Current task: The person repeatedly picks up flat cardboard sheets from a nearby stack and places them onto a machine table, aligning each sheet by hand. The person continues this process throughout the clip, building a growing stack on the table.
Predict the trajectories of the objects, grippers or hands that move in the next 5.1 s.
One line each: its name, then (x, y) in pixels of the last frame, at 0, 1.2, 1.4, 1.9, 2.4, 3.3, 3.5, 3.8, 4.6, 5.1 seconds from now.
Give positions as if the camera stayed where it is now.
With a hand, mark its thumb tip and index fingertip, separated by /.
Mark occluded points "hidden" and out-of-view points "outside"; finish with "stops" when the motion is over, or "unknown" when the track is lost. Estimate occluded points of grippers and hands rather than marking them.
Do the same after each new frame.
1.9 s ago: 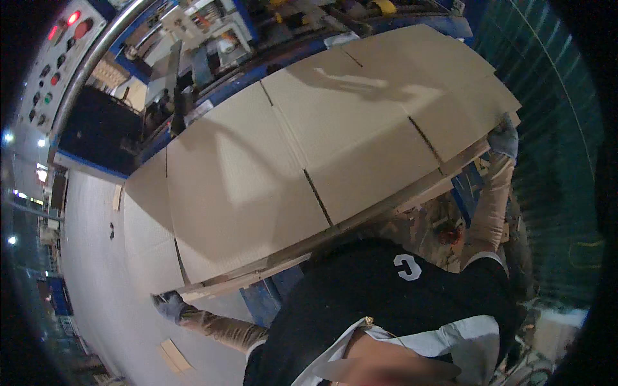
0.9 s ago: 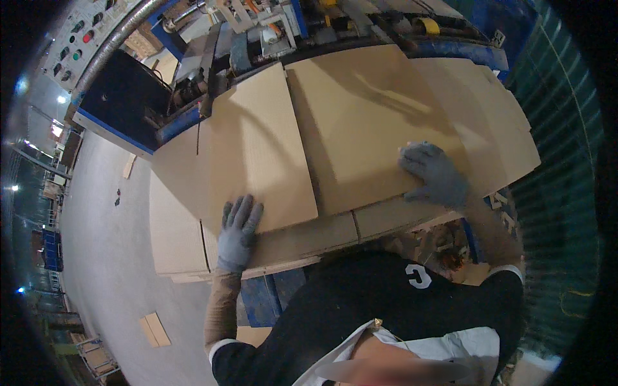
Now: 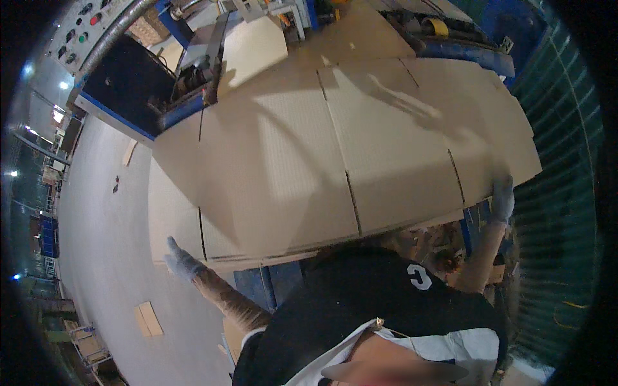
brown cardboard box blank: (338, 154) (336, 160) (331, 148) (322, 75) (355, 18) hidden hidden hidden hidden hidden
brown cardboard box blank: hidden (498, 138) (498, 138) (498, 138) (498, 138) (333, 146) (345, 157) (333, 160) (324, 109) (311, 57)
left hand: (170, 236)/(167, 255) (269, 244)/(275, 222) (265, 228)/(273, 205) (255, 123)/(247, 104) (162, 226)/(166, 239) (125, 216)/(125, 201) (178, 237)/(171, 225) (245, 249)/(253, 227) (255, 192)/(256, 169) (219, 160)/(191, 156)
right hand: (496, 181)/(505, 174) (421, 232)/(414, 220) (409, 214)/(406, 193) (369, 117)/(370, 89) (498, 163)/(509, 163) (528, 140)/(534, 134) (518, 178)/(527, 168) (415, 228)/(406, 218) (410, 168)/(408, 134) (410, 110)/(414, 91)

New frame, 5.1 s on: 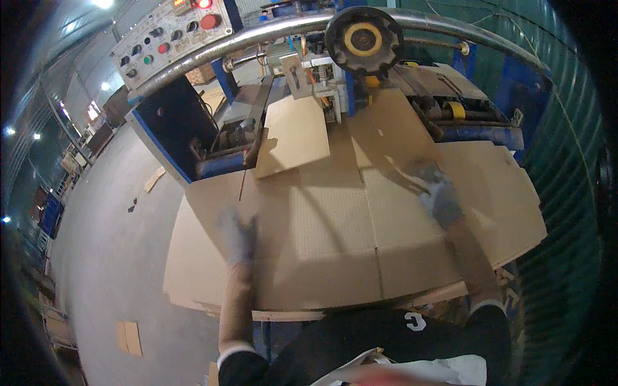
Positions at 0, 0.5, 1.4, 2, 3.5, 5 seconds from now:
brown cardboard box blank: (352, 232) (352, 232) (359, 237) (347, 162) hidden hidden
brown cardboard box blank: hidden hidden (497, 219) (497, 219) (313, 228) (337, 171)
left hand: (249, 218)/(224, 208) (186, 282)/(181, 282) (265, 300)/(273, 282) (287, 216)/(286, 195) (170, 250)/(170, 244) (299, 217)/(301, 191)
right hand: (425, 194)/(429, 176) (509, 241)/(518, 231) (420, 300)/(416, 287) (410, 219)/(411, 190) (523, 208)/(528, 202) (411, 220)/(415, 191)

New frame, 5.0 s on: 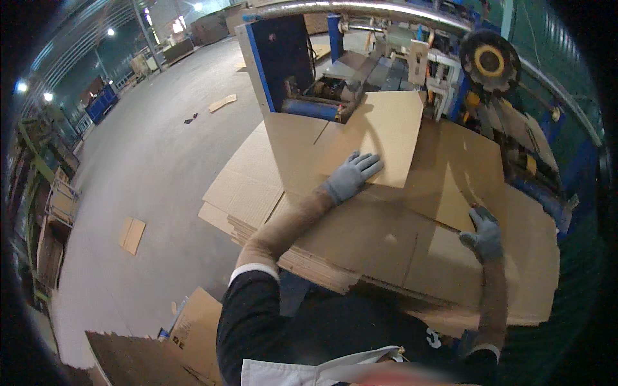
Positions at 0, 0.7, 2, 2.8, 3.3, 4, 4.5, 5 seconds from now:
brown cardboard box blank: (425, 159) (393, 78) hidden hidden hidden hidden hidden hidden
brown cardboard box blank: (391, 236) (391, 236) (411, 230) (428, 147) (469, 109) hidden hidden hidden
brown cardboard box blank: hidden hidden (444, 235) (444, 235) (444, 235) (428, 209) (416, 228) (423, 194)
left hand: (368, 186)/(382, 163) (257, 198)/(231, 203) (302, 239)/(314, 222) (361, 158)/(372, 137) (227, 188)/(210, 188) (202, 169)/(205, 158) (305, 244)/(324, 229) (329, 215)/(348, 200)
right hand: (461, 236)/(473, 213) (517, 300)/(521, 298) (443, 316)/(443, 299) (451, 206)/(463, 189) (533, 304)/(535, 310) (559, 288)/(564, 275) (443, 316)/(441, 305) (452, 271)/(467, 243)

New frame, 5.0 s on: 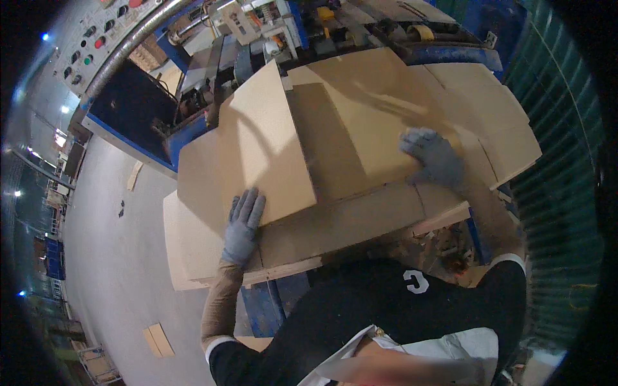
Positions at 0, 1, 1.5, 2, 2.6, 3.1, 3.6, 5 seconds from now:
brown cardboard box blank: (348, 220) (348, 220) (334, 162) (341, 167) (330, 147) (309, 88) (336, 42) hidden
brown cardboard box blank: hidden hidden hidden (467, 114) (467, 114) (467, 114) (467, 114) (285, 181)
left hand: (256, 217)/(260, 193) (188, 259)/(180, 261) (147, 257)/(142, 255) (234, 254)/(225, 238) (282, 226)/(291, 206) (255, 147)/(256, 128) (202, 176)/(185, 172) (162, 270)/(162, 263)
right hand: (407, 181)/(402, 146) (521, 146)/(526, 149) (532, 136)/(531, 132) (442, 223)/(436, 211) (403, 203)/(392, 180) (363, 138)/(358, 112) (473, 108)/(476, 105) (519, 133)/(517, 128)

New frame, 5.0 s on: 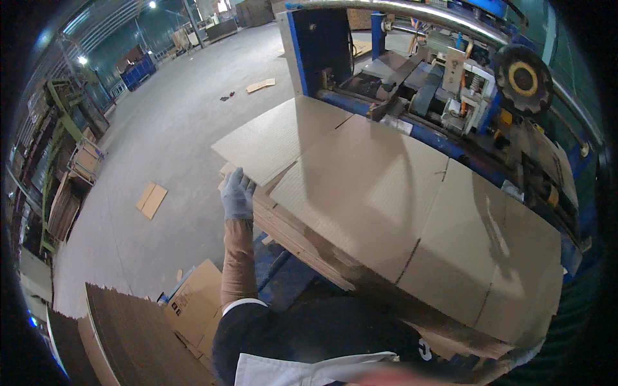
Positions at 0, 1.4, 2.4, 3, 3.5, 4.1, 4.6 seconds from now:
brown cardboard box blank: (406, 207) (443, 214) (431, 73) hidden hidden hidden hidden
brown cardboard box blank: hidden (525, 290) (525, 290) (414, 219) (438, 229) (446, 169) (433, 93)
left hand: (237, 167)/(241, 162) (347, 221)/(368, 210) (266, 159)/(258, 162) (244, 162)/(250, 157) (344, 242)/(367, 236) (387, 178)/(402, 159) (280, 173)/(253, 171)
right hand: (540, 330)/(542, 326) (443, 303)/(464, 278) (516, 327)/(525, 328) unknown

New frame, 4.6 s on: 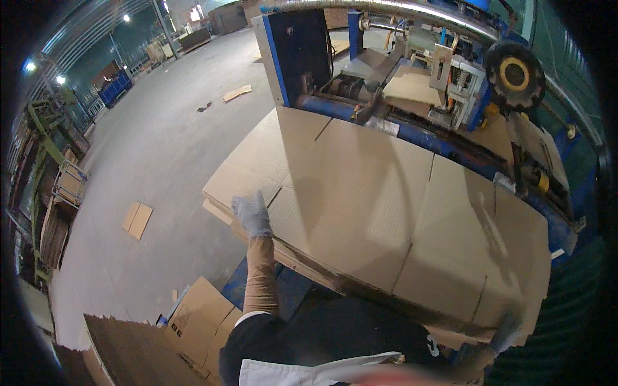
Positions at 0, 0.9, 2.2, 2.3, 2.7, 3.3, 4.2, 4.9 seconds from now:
brown cardboard box blank: (391, 212) (417, 234) (457, 148) (458, 140) hidden hidden hidden hidden
brown cardboard box blank: hidden hidden (415, 229) (415, 229) (415, 229) (426, 241) (425, 210) (415, 211)
left hand: (266, 188)/(239, 188) (230, 195)/(230, 185) (368, 156)/(367, 132) (337, 159)/(320, 137) (225, 181)/(208, 187) (230, 186)/(227, 175) (339, 236)/(358, 221) (343, 144)/(331, 154)
right hand: (509, 311)/(521, 308) (518, 325)/(529, 317) (475, 226)/(489, 210) (489, 248)/(506, 237) (504, 314)/(516, 321) (537, 326)/(548, 322) (453, 276)/(465, 257) (417, 189)/(414, 194)

